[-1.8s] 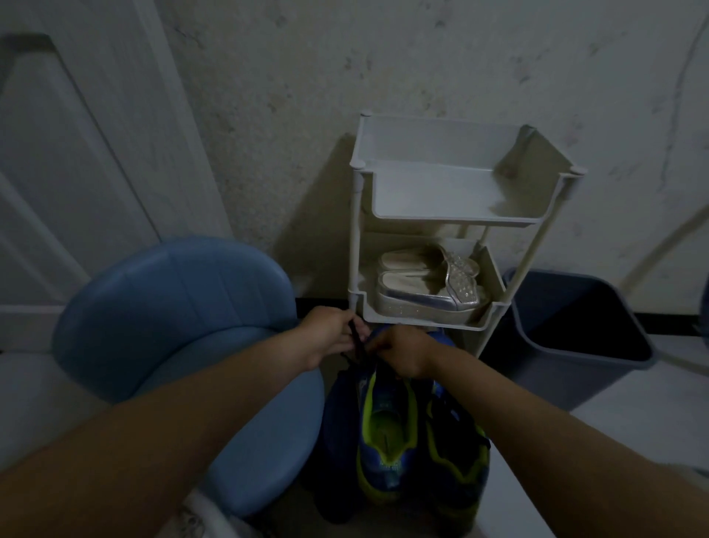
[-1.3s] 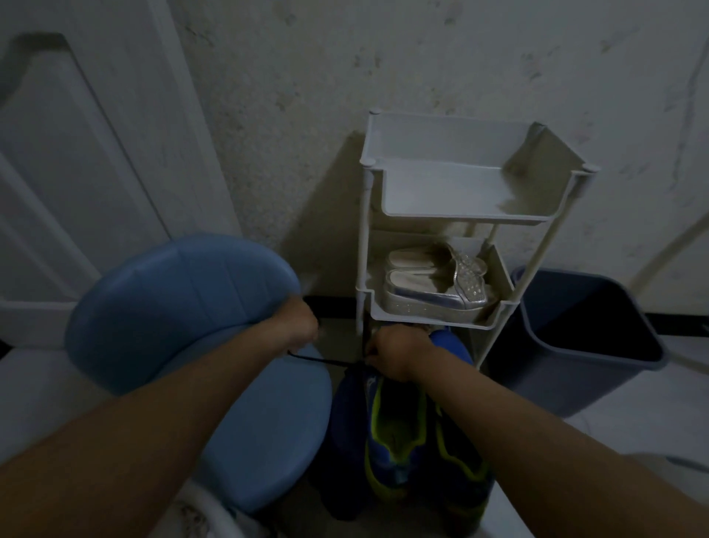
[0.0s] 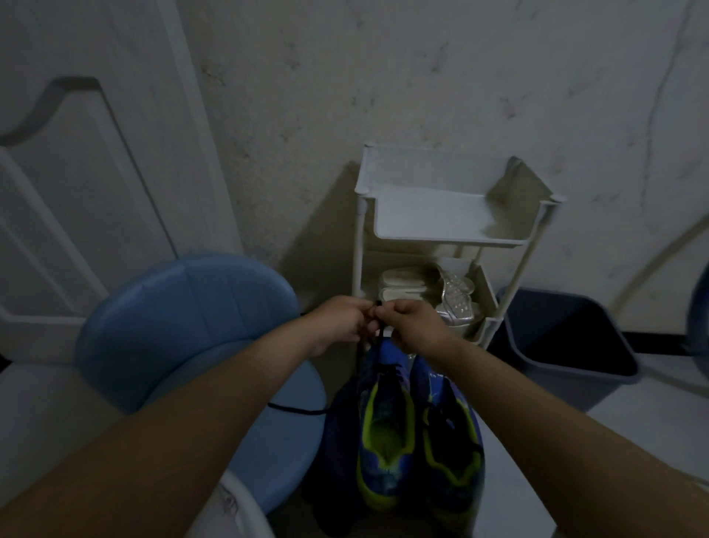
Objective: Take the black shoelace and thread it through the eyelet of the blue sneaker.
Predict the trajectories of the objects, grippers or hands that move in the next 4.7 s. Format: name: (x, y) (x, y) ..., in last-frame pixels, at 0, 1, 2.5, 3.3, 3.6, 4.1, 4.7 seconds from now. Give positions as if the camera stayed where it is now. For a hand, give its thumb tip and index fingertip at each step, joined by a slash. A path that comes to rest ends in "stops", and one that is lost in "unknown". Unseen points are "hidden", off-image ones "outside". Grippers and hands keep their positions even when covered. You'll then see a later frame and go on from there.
black shoelace: (380, 331) (408, 308) (390, 353) (399, 379) (402, 380) (402, 381) (405, 372)
left hand: (363, 323)/(385, 320) (401, 301)/(410, 300) (389, 342)/(382, 353) (395, 382)/(387, 387) (397, 382)/(392, 385) (398, 383)/(392, 386) (391, 386)/(390, 376)
right hand: (379, 311)/(375, 320) (416, 312)/(413, 319) (396, 367)/(410, 365) (414, 376)/(421, 386) (415, 381)/(416, 376) (409, 376)/(421, 383) (427, 362)/(428, 367)

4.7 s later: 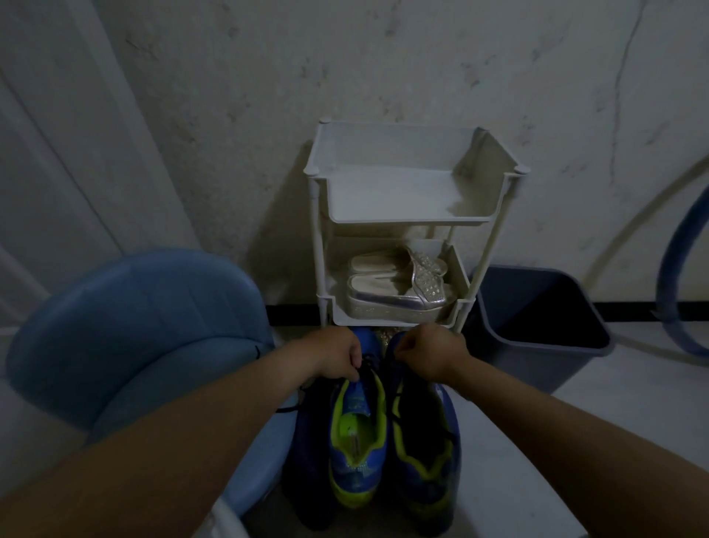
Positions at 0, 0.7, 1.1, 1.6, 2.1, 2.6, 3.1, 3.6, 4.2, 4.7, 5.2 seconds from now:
black shoelace: (374, 363) (388, 323) (382, 318) (389, 307) (376, 310) (368, 319) (362, 318) (351, 321) (359, 325) (361, 341) (356, 358)
left hand: (360, 378)/(359, 367) (398, 305)/(392, 320) (377, 294)/(386, 294) (391, 318)/(384, 328) (366, 289)/(365, 286) (366, 311)/(390, 312) (359, 311)/(359, 325) (317, 311)/(311, 329) (340, 321)/(336, 338) (361, 337)/(354, 350) (353, 346)/(344, 355)
right hand: (397, 350)/(398, 355) (397, 337)/(394, 337) (386, 328)/(384, 338) (400, 285)/(388, 296) (384, 327)/(383, 344) (371, 316)/(372, 337) (368, 313)/(371, 331) (413, 326)/(419, 328) (383, 332)/(389, 345) (366, 348)/(364, 354) (361, 349)/(358, 358)

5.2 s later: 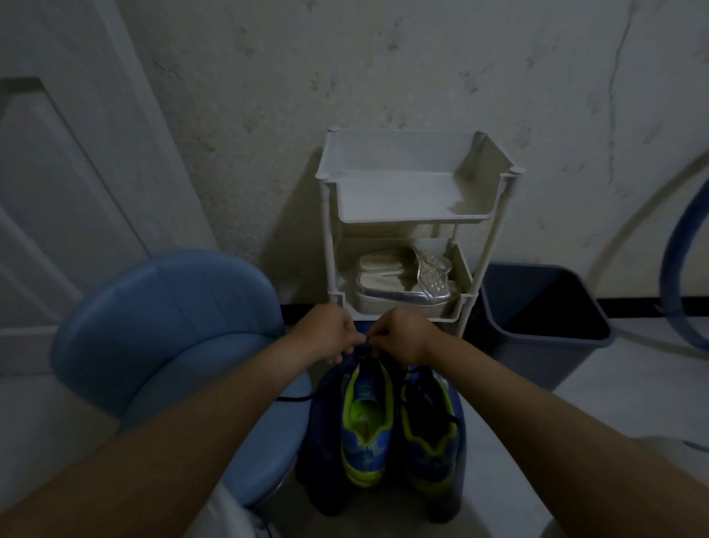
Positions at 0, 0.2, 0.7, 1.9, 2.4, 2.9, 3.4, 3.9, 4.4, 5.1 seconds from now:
black shoelace: (366, 347) (369, 360) (361, 366) (337, 351) (340, 333) (339, 328) (339, 327) (340, 334) (319, 366) (297, 391)
left hand: (363, 336)/(354, 345) (366, 369)/(349, 374) (350, 377)/(345, 373) (320, 341)/(327, 345) (331, 328)/(338, 317) (332, 295)/(337, 308) (332, 326)/(342, 323) (346, 325)/(346, 338) (299, 322)/(311, 330) (258, 396)/(258, 373)
right hand: (369, 340)/(367, 347) (379, 352)/(375, 353) (370, 358)/(371, 359) (357, 350)/(351, 346) (339, 325)/(347, 332) (349, 316)/(341, 318) (337, 313)/(340, 322) (347, 319)/(343, 326) (377, 366)/(349, 359) (340, 369)/(349, 352)

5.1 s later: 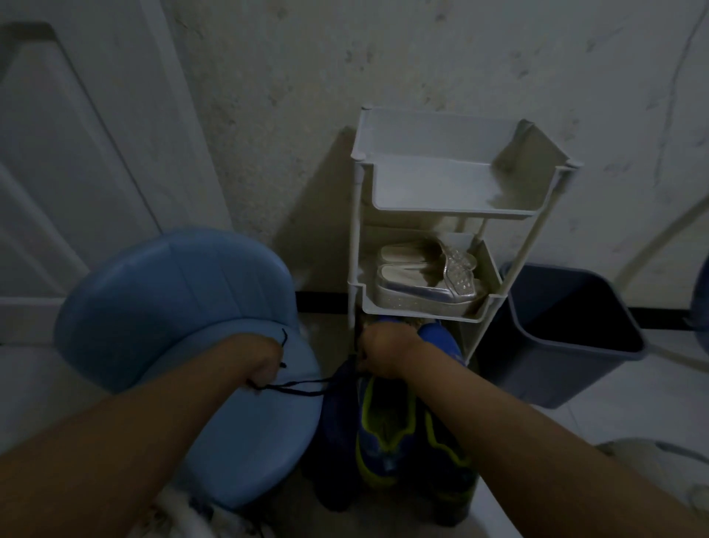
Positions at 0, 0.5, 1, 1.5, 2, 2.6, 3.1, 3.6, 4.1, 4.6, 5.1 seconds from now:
black shoelace: (311, 384) (308, 383) (367, 328) (399, 312) (405, 292) (397, 282) (416, 292) (397, 336) (402, 364) stops
left hand: (271, 387)/(270, 362) (304, 362)/(297, 360) (362, 325)/(374, 324) (388, 257)/(395, 256) (391, 239)/(401, 229) (373, 304)/(363, 305) (425, 271)/(436, 258) (395, 325)/(395, 338) (395, 364)/(394, 368) stops
right hand: (358, 365)/(367, 347) (358, 354)/(357, 351) (370, 292)/(368, 286) (405, 266)/(402, 268) (418, 240)/(410, 244) (456, 227)/(434, 234) (424, 249)/(403, 253) (404, 334)/(408, 341) (412, 363)/(418, 360) (415, 368)/(423, 368) (410, 369)/(421, 372)

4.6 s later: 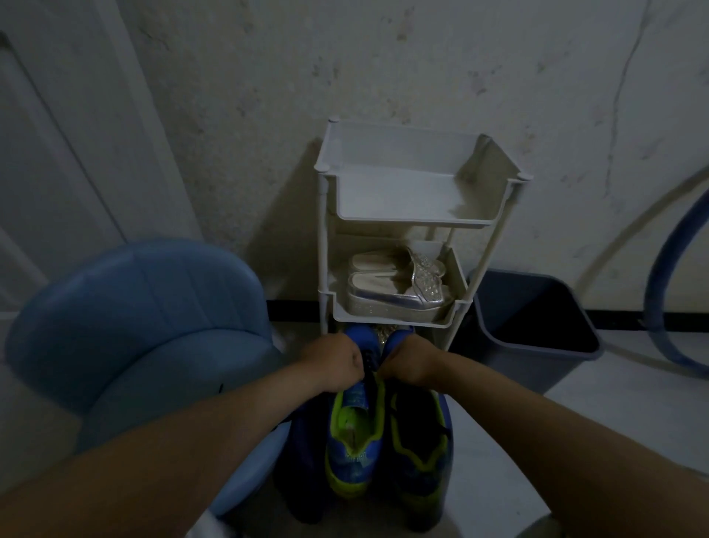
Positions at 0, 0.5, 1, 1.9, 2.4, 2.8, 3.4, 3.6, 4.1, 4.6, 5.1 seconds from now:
black shoelace: (370, 372) (371, 373) (373, 375) (376, 360) (391, 324) (389, 315) (388, 319) (383, 322) (360, 307) (366, 324) (353, 319)
left hand: (362, 368)/(359, 374) (365, 371)/(361, 376) (363, 377)/(361, 379) (359, 367)/(364, 365) (392, 330)/(386, 346) (391, 282)/(400, 291) (393, 330)/(387, 346) (388, 307)/(387, 322) (346, 276)/(341, 290) (374, 308)/(386, 310) (324, 310)/(325, 325)
right hand: (382, 375)/(391, 375) (377, 376)/(388, 378) (380, 377)/(388, 378) (402, 341)/(403, 351) (409, 298)/(405, 306) (382, 345)/(386, 358) (392, 292)/(384, 304) (393, 304)/(385, 323) (377, 328)/(373, 342) (360, 315)/(359, 332) (391, 324)/(392, 335)

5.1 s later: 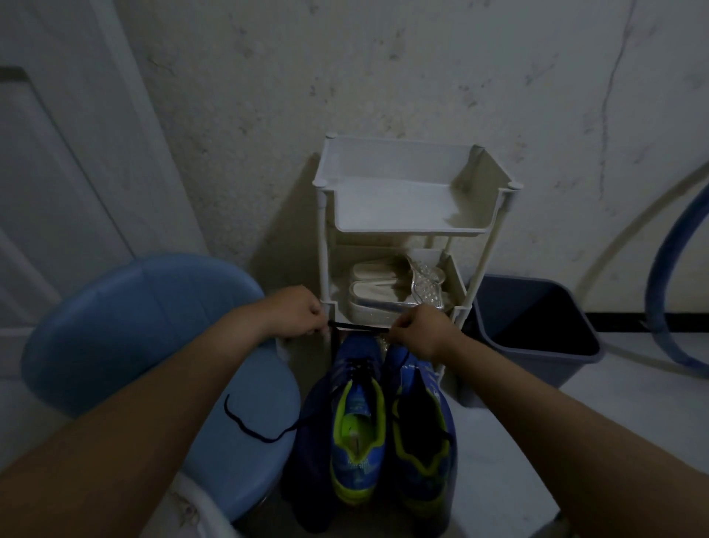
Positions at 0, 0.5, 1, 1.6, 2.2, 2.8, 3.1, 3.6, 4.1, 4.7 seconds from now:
black shoelace: (354, 327) (356, 342) (363, 369) (350, 381) (343, 385) (338, 390) (332, 361) (330, 332) (329, 347) (285, 391)
left hand: (325, 320)/(327, 334) (349, 346)/(343, 358) (355, 369)/(347, 376) (341, 394)/(335, 391) (342, 383)/(337, 389) (334, 392)/(333, 395) (315, 333)/(320, 340) (336, 356)/(338, 362) (324, 306)/(335, 322) (276, 372)/(291, 355)
right hand: (391, 332)/(392, 342) (375, 348)/(365, 323) (378, 363)/(372, 361) (363, 381)/(364, 381) (354, 385)/(362, 388) (348, 386)/(358, 391) (344, 360)/(340, 356) (332, 312)/(344, 325) (341, 348)/(336, 351) (323, 383)/(328, 377)

